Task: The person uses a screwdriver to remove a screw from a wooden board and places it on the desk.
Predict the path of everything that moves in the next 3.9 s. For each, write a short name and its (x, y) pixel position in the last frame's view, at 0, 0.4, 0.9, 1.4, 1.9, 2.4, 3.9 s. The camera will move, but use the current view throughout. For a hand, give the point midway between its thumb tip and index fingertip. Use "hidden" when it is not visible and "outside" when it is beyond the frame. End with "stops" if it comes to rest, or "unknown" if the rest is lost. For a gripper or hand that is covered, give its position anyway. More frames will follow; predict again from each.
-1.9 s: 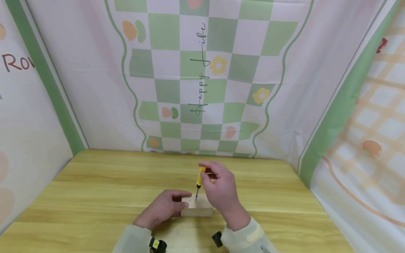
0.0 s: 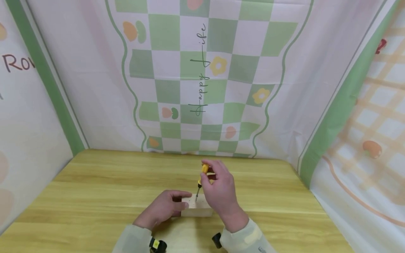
yellow-handled screwdriver: (200, 182) (200, 183) (201, 182) (202, 182) (204, 179) (237, 177) (254, 206)
right hand: (209, 168) (208, 169) (208, 169) (210, 168) (214, 164) (246, 161) (269, 181)

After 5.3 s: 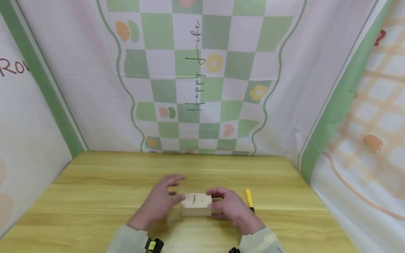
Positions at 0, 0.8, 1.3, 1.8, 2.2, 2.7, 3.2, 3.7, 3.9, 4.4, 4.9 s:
small dark screw: (194, 198) (195, 197) (195, 196) (196, 196) (193, 173) (180, 159) (180, 159) hidden hidden hidden hidden
left hand: (195, 188) (206, 193) (207, 192) (208, 193) (206, 192) (188, 178) (178, 159) (187, 154) (187, 157) (183, 165) (168, 195)

